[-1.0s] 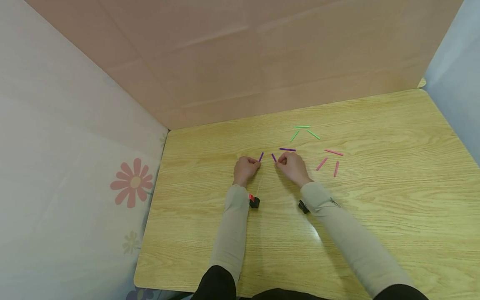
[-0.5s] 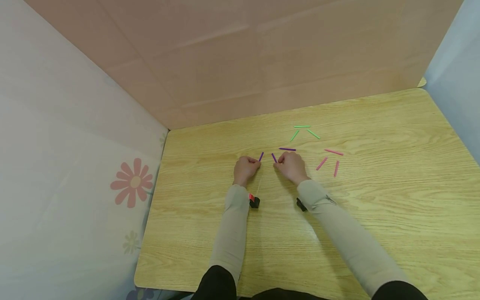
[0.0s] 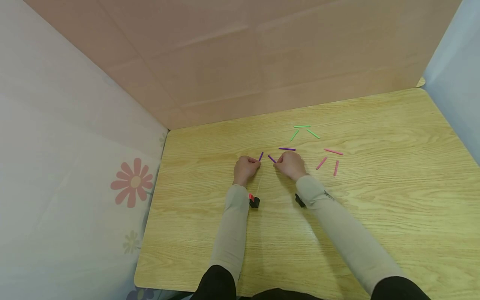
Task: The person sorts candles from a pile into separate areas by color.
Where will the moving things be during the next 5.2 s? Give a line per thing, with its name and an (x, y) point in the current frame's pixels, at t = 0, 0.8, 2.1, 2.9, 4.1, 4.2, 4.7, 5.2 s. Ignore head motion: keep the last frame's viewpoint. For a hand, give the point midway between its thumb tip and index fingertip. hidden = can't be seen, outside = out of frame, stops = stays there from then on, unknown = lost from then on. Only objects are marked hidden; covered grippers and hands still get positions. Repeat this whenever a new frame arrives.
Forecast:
purple candle: (271, 158) (272, 159) (274, 159) (290, 159) (294, 161) stops
right hand: (281, 165) (281, 166) (283, 166) (300, 166) (307, 170) stops

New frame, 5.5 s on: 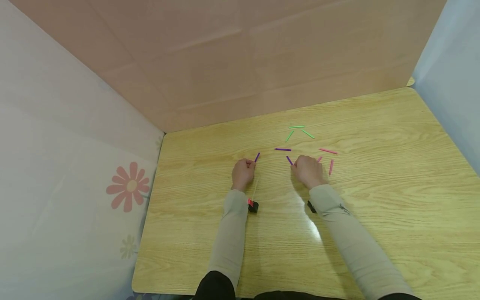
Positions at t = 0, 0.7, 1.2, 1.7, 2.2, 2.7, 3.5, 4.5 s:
purple candle: (257, 157) (258, 157) (266, 157) (273, 159) stops
left hand: (258, 164) (259, 164) (267, 164) (273, 166) stops

